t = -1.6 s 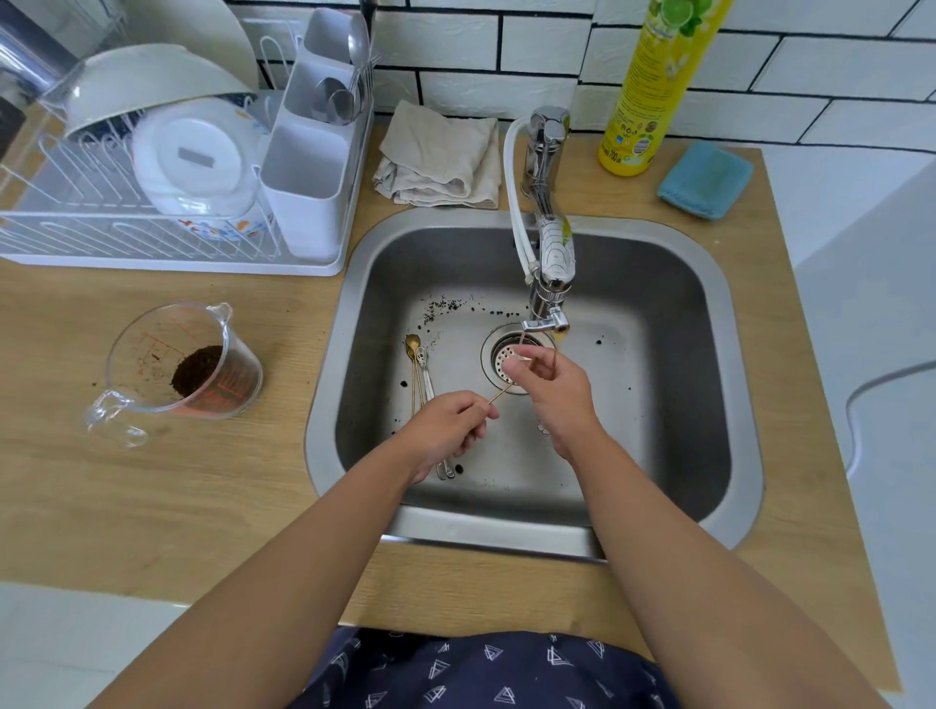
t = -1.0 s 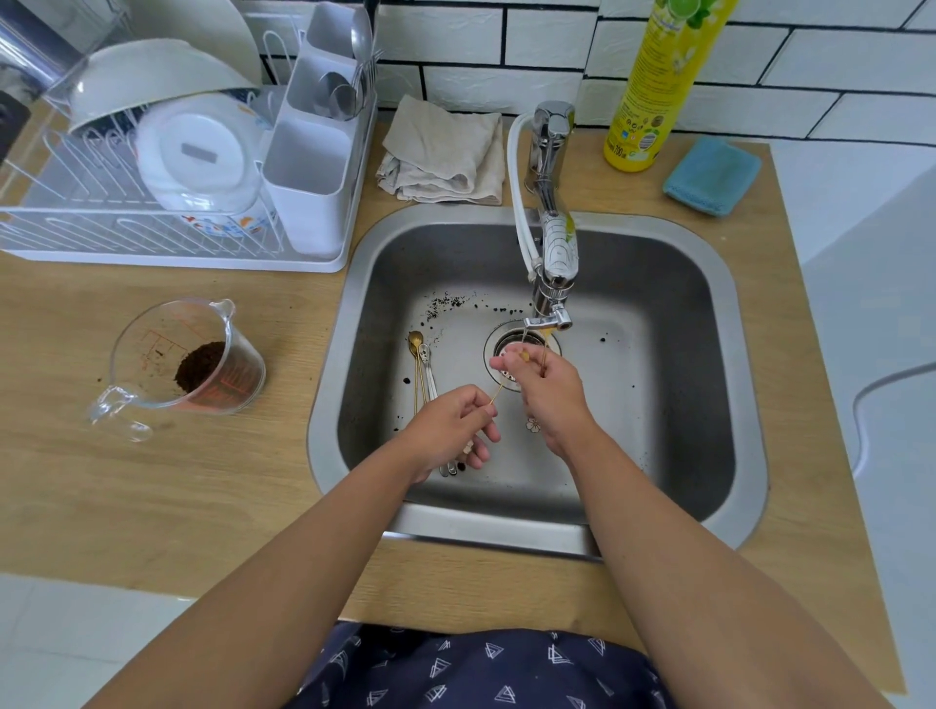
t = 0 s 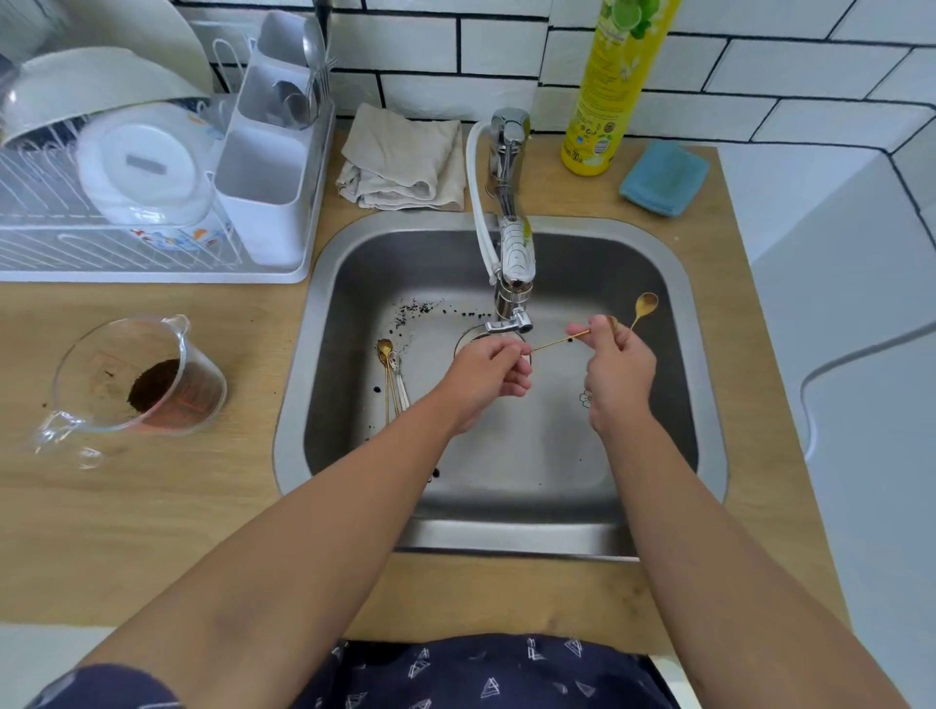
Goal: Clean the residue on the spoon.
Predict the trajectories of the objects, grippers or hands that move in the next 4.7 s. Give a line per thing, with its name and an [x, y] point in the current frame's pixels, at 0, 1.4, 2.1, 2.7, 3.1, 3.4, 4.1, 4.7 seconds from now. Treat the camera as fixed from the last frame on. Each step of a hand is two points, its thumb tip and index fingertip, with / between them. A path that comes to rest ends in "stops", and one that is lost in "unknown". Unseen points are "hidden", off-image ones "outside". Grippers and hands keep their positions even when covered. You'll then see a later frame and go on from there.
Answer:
gold spoon with flower end: [620, 345] [565, 374] [545, 362] [527, 371] [527, 367] [518, 371] [542, 370] [540, 374]
gold spoon with flower end: [556, 342] [523, 360] [490, 377] [467, 392] [455, 385] [496, 375] [539, 368] [537, 371]
long silver spoon: [404, 402] [404, 402] [404, 402] [404, 402] [404, 402] [404, 402] [404, 402] [385, 416]
left hand: [515, 350]/[530, 354] [479, 361]/[487, 368] [465, 413]/[466, 421] [454, 410]/[449, 445] [432, 411]/[434, 420] [460, 416]/[457, 410] [428, 393]/[414, 389] [387, 408]/[385, 409]
right hand: [603, 321]/[592, 327] [536, 344]/[526, 351] [505, 342]/[497, 345] [492, 351]/[487, 359] [495, 353]/[489, 353] [497, 344]/[482, 352] [526, 340]/[512, 342] [522, 342]/[511, 343]

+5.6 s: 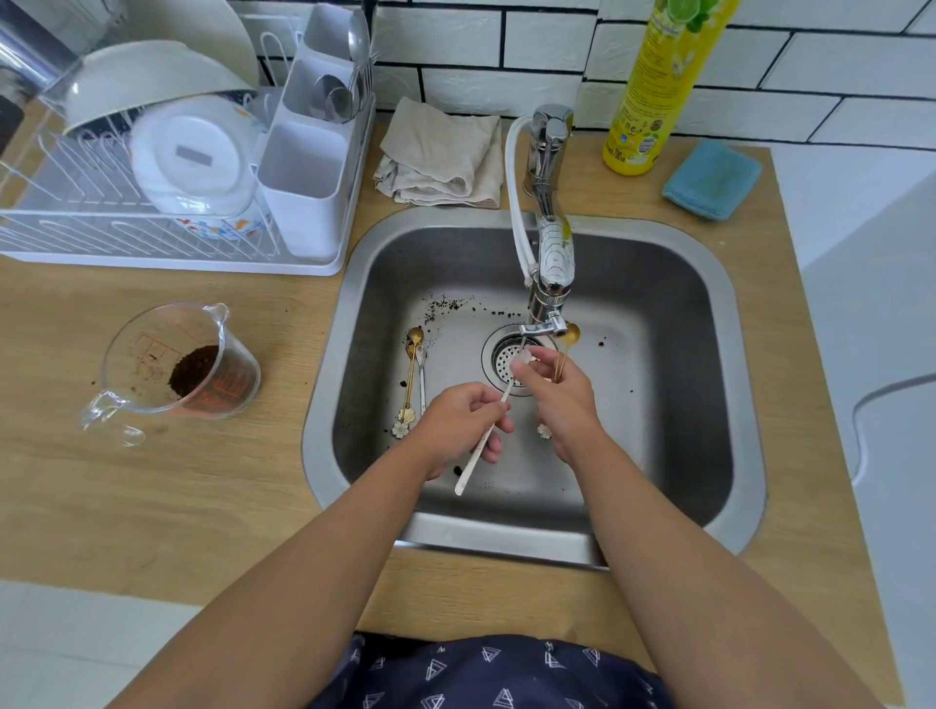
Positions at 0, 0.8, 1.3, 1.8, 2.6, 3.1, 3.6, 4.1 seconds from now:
gold spoon with flower end: [557, 376] [545, 381] [545, 381] [543, 380] [536, 383] [541, 382] [542, 383] [605, 369]
long silver spoon: [488, 428] [489, 435] [492, 435] [480, 412] [471, 423] [472, 425] [478, 424] [529, 376]
left hand: [503, 403]/[505, 407] [504, 409]/[507, 415] [505, 412]/[513, 421] [491, 386]/[492, 414] [489, 384]/[481, 413] [496, 386]/[493, 423] [497, 387]/[496, 419] [495, 388]/[509, 404]
right hand: [514, 361]/[526, 351] [515, 355]/[508, 367] [533, 343]/[510, 364] [517, 356]/[501, 363] [502, 364]/[499, 354] [512, 357]/[505, 372] [516, 359]/[510, 374] [583, 337]/[566, 349]

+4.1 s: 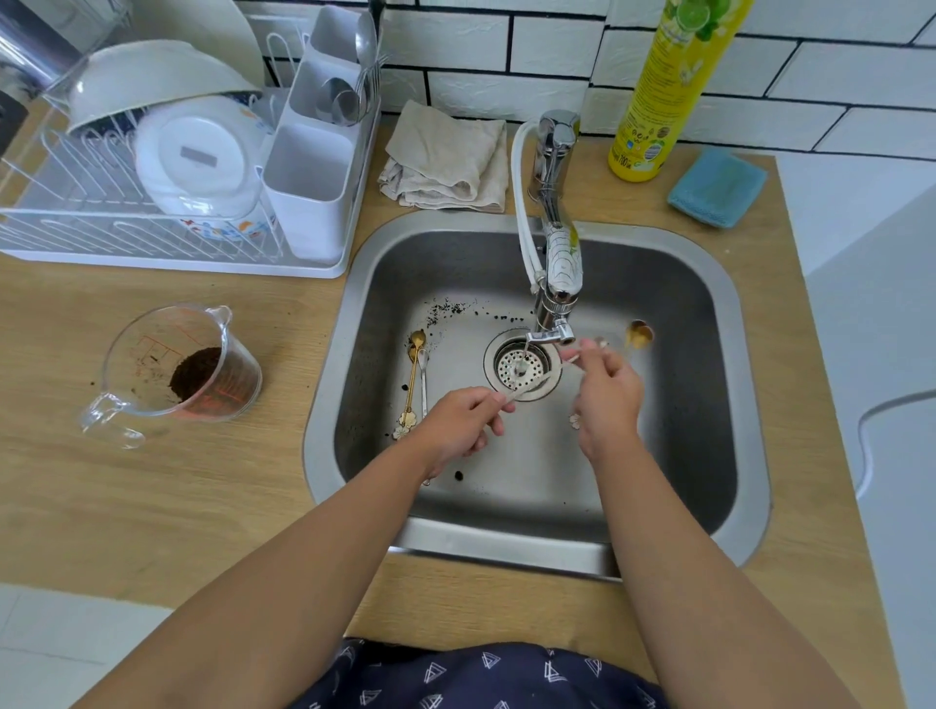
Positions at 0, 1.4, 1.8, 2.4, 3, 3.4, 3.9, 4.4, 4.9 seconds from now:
gold spoon with flower end: [608, 376] [656, 371] [562, 389] [555, 389] [548, 391] [606, 380] [664, 389] [568, 384] [555, 388]
gold spoon with flower end: hidden [652, 368] hidden hidden hidden hidden [663, 386] hidden hidden
long silver spoon: [534, 383] [596, 350] [497, 401] [486, 407] [479, 408] [522, 383] [591, 369] [504, 392] [491, 405]
left hand: [498, 393]/[511, 410] [557, 351]/[548, 371] [478, 412]/[483, 436] [464, 412]/[463, 440] [468, 410]/[464, 436] [488, 395]/[498, 411] [528, 367]/[539, 367] [493, 398]/[504, 408] [474, 415]/[479, 434]
right hand: [586, 343]/[569, 355] [644, 339]/[633, 347] [528, 359]/[521, 373] [531, 363]/[516, 372] [523, 363]/[511, 371] [585, 349]/[574, 354] [659, 359]/[650, 361] [530, 362]/[533, 370] [525, 363]/[520, 371]

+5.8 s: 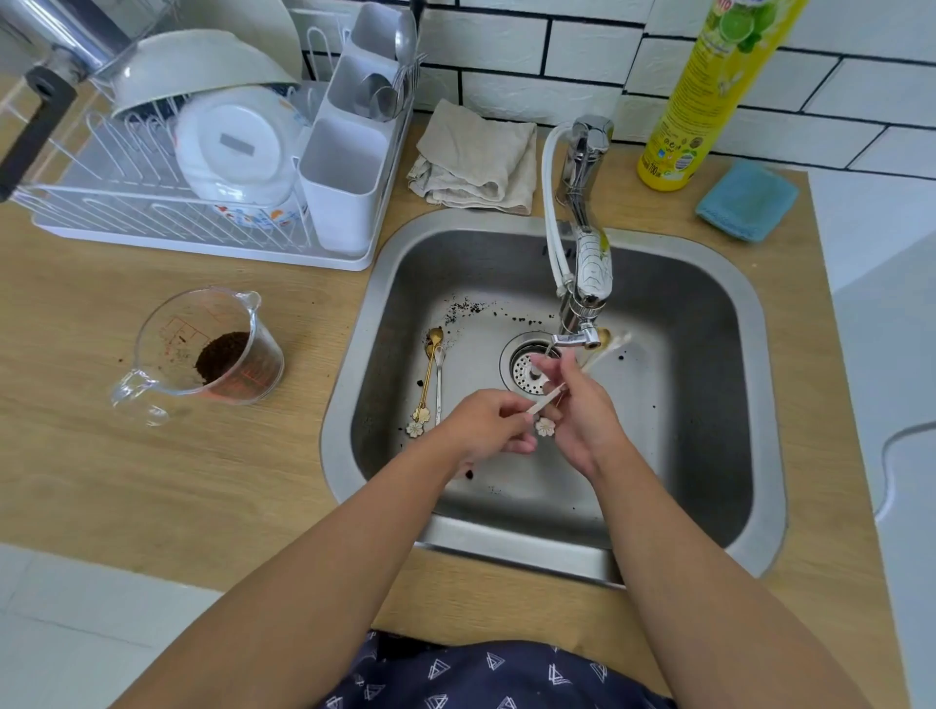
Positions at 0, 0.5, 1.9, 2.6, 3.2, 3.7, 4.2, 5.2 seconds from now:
gold spoon with flower end: [573, 382] [601, 383] [584, 384] [580, 386] [564, 388] [562, 391] [562, 395] [645, 393]
long silver spoon: [573, 377] [599, 388] [581, 393] [578, 394] [563, 400] [562, 402] [561, 402] [644, 396]
long silver spoon: [439, 403] [439, 403] [511, 435] [506, 419] [496, 426] [500, 428] [490, 419] [602, 360]
left hand: [531, 420]/[541, 418] [542, 410]/[512, 416] [518, 417]/[523, 416] [517, 405]/[527, 420] [506, 407]/[512, 426] [510, 408]/[514, 429] [504, 403]/[507, 417] [551, 358]/[557, 365]
right hand: [562, 350]/[537, 366] [599, 352]/[581, 365] [552, 359]/[543, 363] [541, 367]/[542, 367] [530, 370]/[528, 367] [538, 362]/[526, 373] [538, 360]/[524, 371] [626, 359]/[609, 359]

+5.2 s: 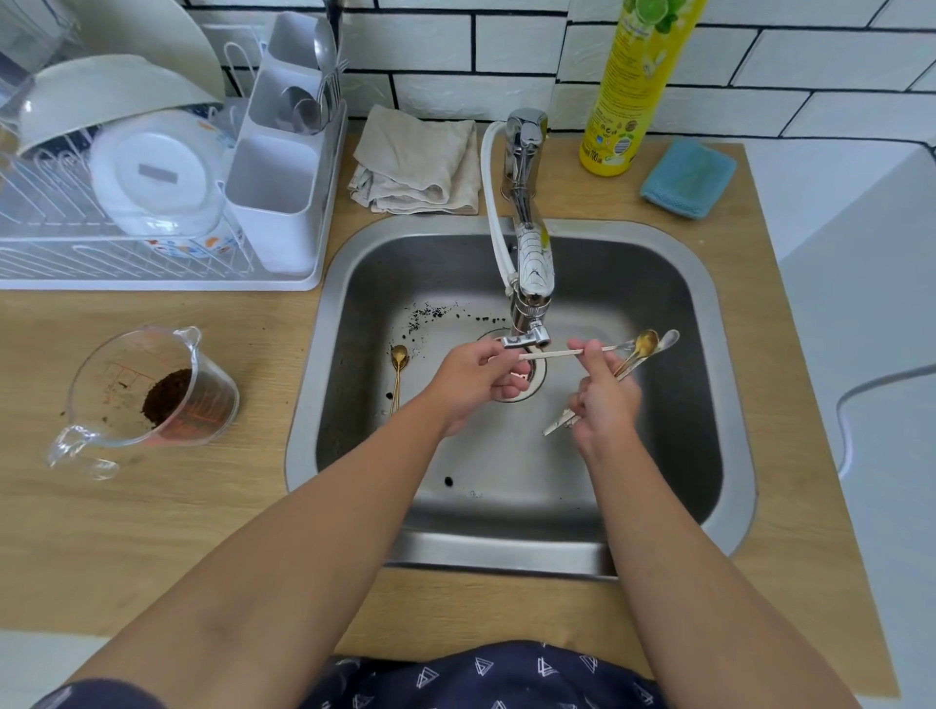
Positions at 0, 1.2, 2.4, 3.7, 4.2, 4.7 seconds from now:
gold spoon with flower end: [611, 379] [536, 391] [532, 389] [585, 371] [651, 373] [539, 387]
long silver spoon: [611, 382] [539, 396] [532, 400] [586, 377] [651, 378] [539, 400]
long silver spoon: [563, 352] [474, 407] [470, 410] [516, 381] [586, 359] [473, 437]
left hand: [515, 355]/[521, 361] [479, 395]/[475, 426] [460, 410]/[449, 438] [490, 389]/[489, 404] [527, 364]/[543, 381] [454, 475]/[446, 479]
right hand: [589, 347]/[573, 349] [497, 367]/[500, 382] [489, 371]/[491, 367] [556, 344]/[551, 350] [643, 342]/[630, 337] [508, 359]/[498, 375]

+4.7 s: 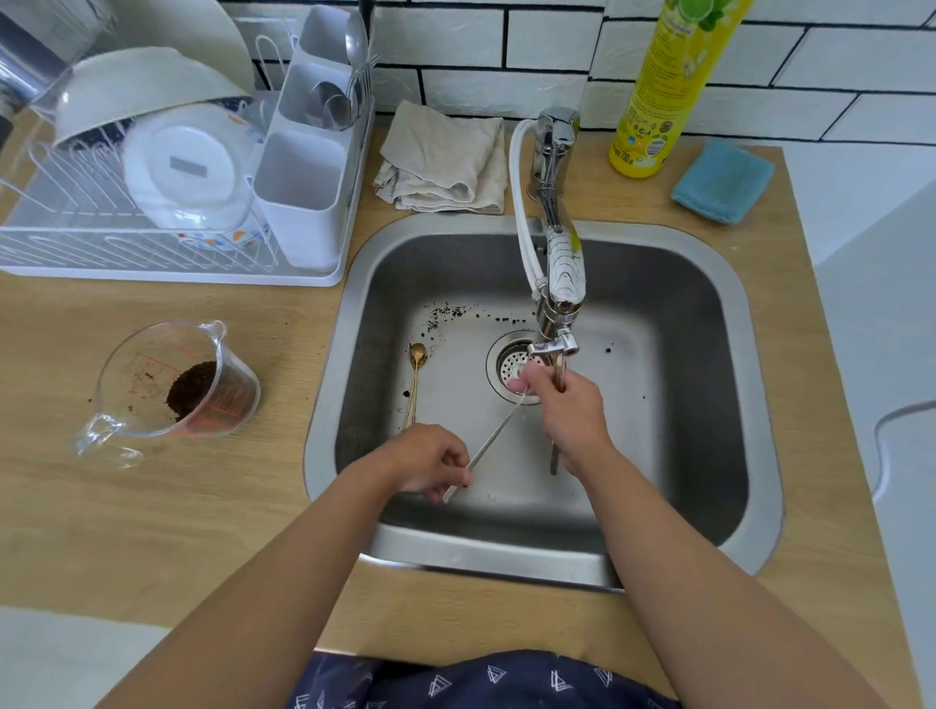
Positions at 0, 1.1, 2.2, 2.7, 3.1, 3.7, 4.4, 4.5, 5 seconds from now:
gold spoon with flower end: [559, 392] [609, 378] [587, 381] [575, 386] [554, 390] [551, 393] hidden hidden hidden
long silver spoon: [559, 405] [607, 381] [594, 385] [581, 392] [559, 394] [554, 399] stops
long silver spoon: [490, 440] [598, 388] [599, 387] [585, 395] [562, 397] [555, 402] stops
gold spoon with flower end: [412, 395] [412, 395] [414, 395] [508, 427] stops
gold spoon with flower end: [409, 399] [409, 399] [430, 390] [437, 397] stops
left hand: [469, 477]/[461, 480] [553, 425]/[536, 412] [409, 388]/[414, 382] [516, 407]/[522, 405] [507, 403]/[520, 406] [509, 413]/[521, 423] stops
right hand: [528, 362]/[518, 378] [623, 345]/[597, 368] [589, 350]/[581, 375] [557, 357]/[548, 368] [512, 373]/[518, 363] [527, 362]/[519, 370] [530, 359]/[519, 375] [527, 363]/[515, 375] [520, 364]/[512, 371]

